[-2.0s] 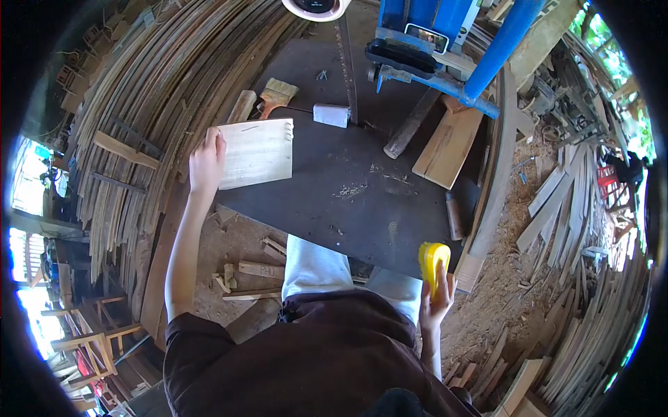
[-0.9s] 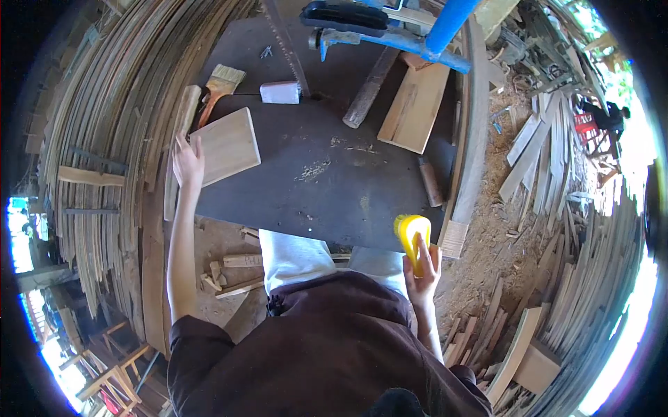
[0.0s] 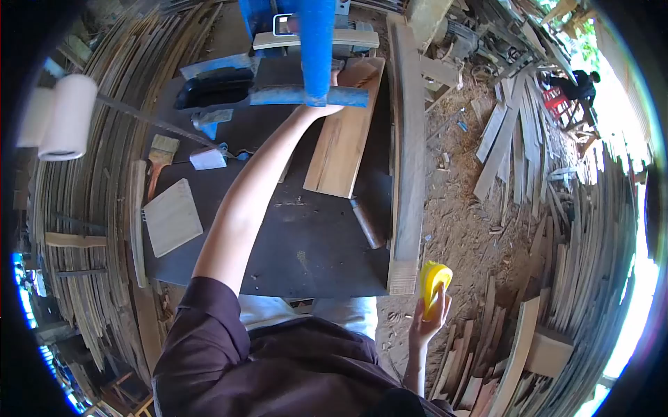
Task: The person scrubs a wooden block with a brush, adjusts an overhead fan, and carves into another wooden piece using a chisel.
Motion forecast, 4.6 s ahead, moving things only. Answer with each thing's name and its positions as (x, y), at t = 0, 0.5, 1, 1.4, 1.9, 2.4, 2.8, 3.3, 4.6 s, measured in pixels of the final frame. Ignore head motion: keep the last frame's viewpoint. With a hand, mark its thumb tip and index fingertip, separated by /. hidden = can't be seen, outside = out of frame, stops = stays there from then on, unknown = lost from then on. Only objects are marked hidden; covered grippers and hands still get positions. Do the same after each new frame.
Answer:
yellow scrub brush: (434, 287) (422, 251) (410, 225) stops
small reddish-brown wooden piece: (358, 74) (321, 167) (255, 268) (275, 262) (279, 255) (289, 263) stops
wooden-handled chisel: (358, 210) (358, 210) (358, 210) (358, 210) (359, 245) (332, 303) (323, 311) (322, 321) (323, 326)
left hand: (357, 101)/(338, 70) (289, 162)/(314, 170) (234, 298)/(245, 270) (277, 285)/(255, 260) (286, 279)/(263, 262) (298, 301)/(271, 269) (302, 292)/(264, 247) (302, 294)/(257, 240) (303, 293)/(256, 241)
right hand: (421, 301)/(442, 285) (409, 268)/(427, 248) (403, 236)/(419, 217) (357, 237)/(358, 212) (358, 273)/(376, 257) (341, 328)/(345, 310) (335, 334)/(330, 305) (329, 340)/(325, 316) (330, 345)/(326, 323)

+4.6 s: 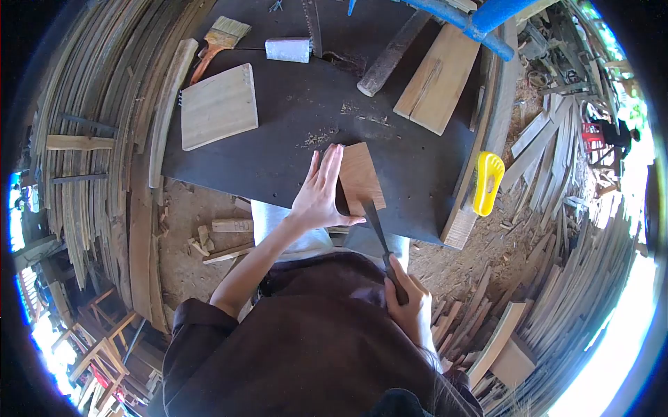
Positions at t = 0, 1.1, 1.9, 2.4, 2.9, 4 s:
small reddish-brown wooden piece: (361, 179) (357, 179) (361, 178) (362, 180) (362, 182) (379, 163)
wooden-handled chisel: (389, 261) (381, 231) (386, 254) (386, 248) (378, 224) (367, 215)
right hand: (389, 284)/(394, 257) (382, 250)/(386, 222) (386, 272)/(390, 245) (385, 267)/(389, 239) (377, 247)/(379, 220) (343, 296)/(358, 288)

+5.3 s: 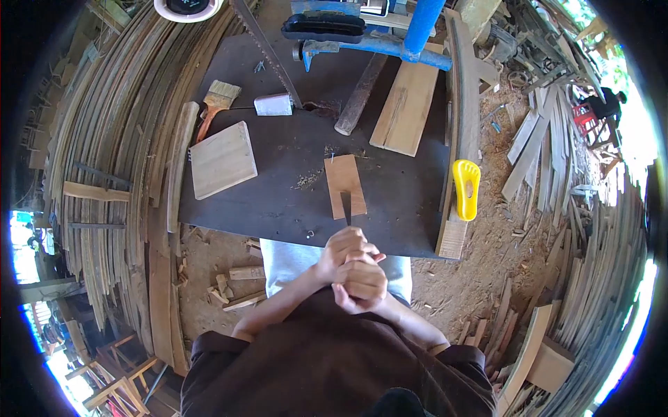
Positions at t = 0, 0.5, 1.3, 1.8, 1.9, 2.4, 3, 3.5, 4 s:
small reddish-brown wooden piece: (345, 187) (345, 187) (346, 181) (346, 171) (346, 167) stops
wooden-handled chisel: (351, 234) (350, 222) (347, 238) (344, 226) (344, 219) (348, 207) (350, 210) (351, 210) (346, 215)
left hand: (382, 263)/(373, 259) (378, 250)/(371, 246) (371, 253)/(366, 252) (370, 244)/(364, 241) (370, 238)/(363, 233) (373, 224)/(367, 219) (375, 226)/(369, 222) (376, 227)/(371, 220) (371, 229)/(365, 226)
right hand: (336, 284)/(341, 290) (331, 273)/(340, 282) (355, 216)/(354, 197) (356, 205)/(351, 188) (355, 201)/(352, 181) (351, 204)/(351, 177) (357, 199)/(354, 184) stops

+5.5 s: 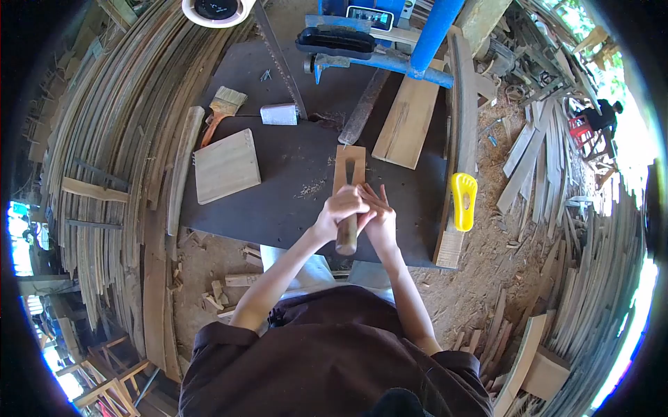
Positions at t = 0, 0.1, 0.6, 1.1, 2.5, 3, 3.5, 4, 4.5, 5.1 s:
small reddish-brown wooden piece: (350, 172) (349, 173) (349, 173) (350, 168) (344, 210) stops
wooden-handled chisel: (349, 203) (345, 215) (346, 211) (350, 193) (341, 245) (341, 243) (345, 240) (350, 243) (349, 245) (344, 253)
left hand: (372, 217)/(368, 213) (369, 225)/(364, 223) (370, 225)/(363, 222) (373, 203)/(367, 199) (366, 262)/(360, 258) (367, 259)/(361, 257) (370, 257)/(364, 253) (373, 263)/(368, 257) (371, 262)/(367, 259) (367, 273)/(361, 272)
right hand: (358, 205)/(356, 194) (357, 208)/(356, 192) (359, 207)/(357, 196) (361, 208)/(358, 199) (355, 248)/(352, 237) stops

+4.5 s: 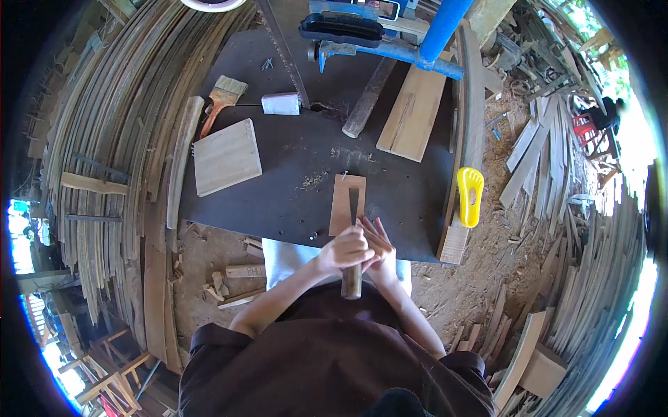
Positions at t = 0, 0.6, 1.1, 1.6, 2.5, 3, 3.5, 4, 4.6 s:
wooden-handled chisel: (353, 240) (347, 248) (349, 241) (347, 241) (344, 258) (347, 231) (352, 241) (356, 255) (357, 259)
left hand: (375, 257)/(371, 254) (370, 269)/(365, 267) (371, 260)/(367, 255) (371, 261)/(366, 258) (365, 279)/(360, 277) (370, 249)/(367, 245) (375, 262)/(371, 258) (378, 277)/(375, 273) (379, 279)/(376, 274)

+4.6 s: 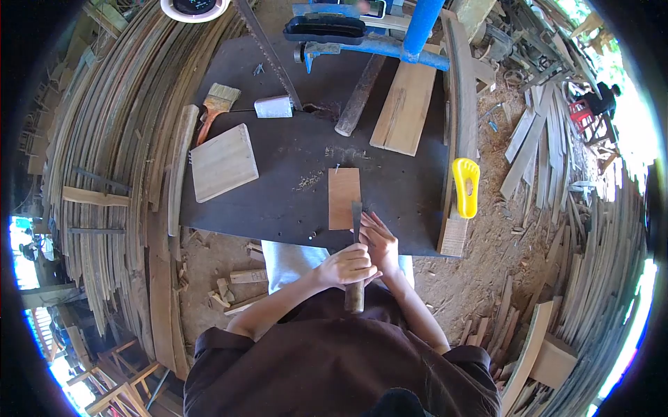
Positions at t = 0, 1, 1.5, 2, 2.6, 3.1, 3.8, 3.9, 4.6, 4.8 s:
wooden-handled chisel: (356, 255) (358, 243) (359, 227) (359, 217) (356, 223) (357, 215) (358, 219) (357, 219) (357, 217) (353, 256)
left hand: (379, 275)/(375, 270) (381, 262)/(378, 258) (382, 248)/(378, 242) (382, 236)/(379, 230) (381, 242)/(376, 235) (381, 235)/(376, 230) (383, 237)/(378, 232) (381, 239)/(376, 234) (380, 237)/(377, 232) (375, 275)/(373, 271)

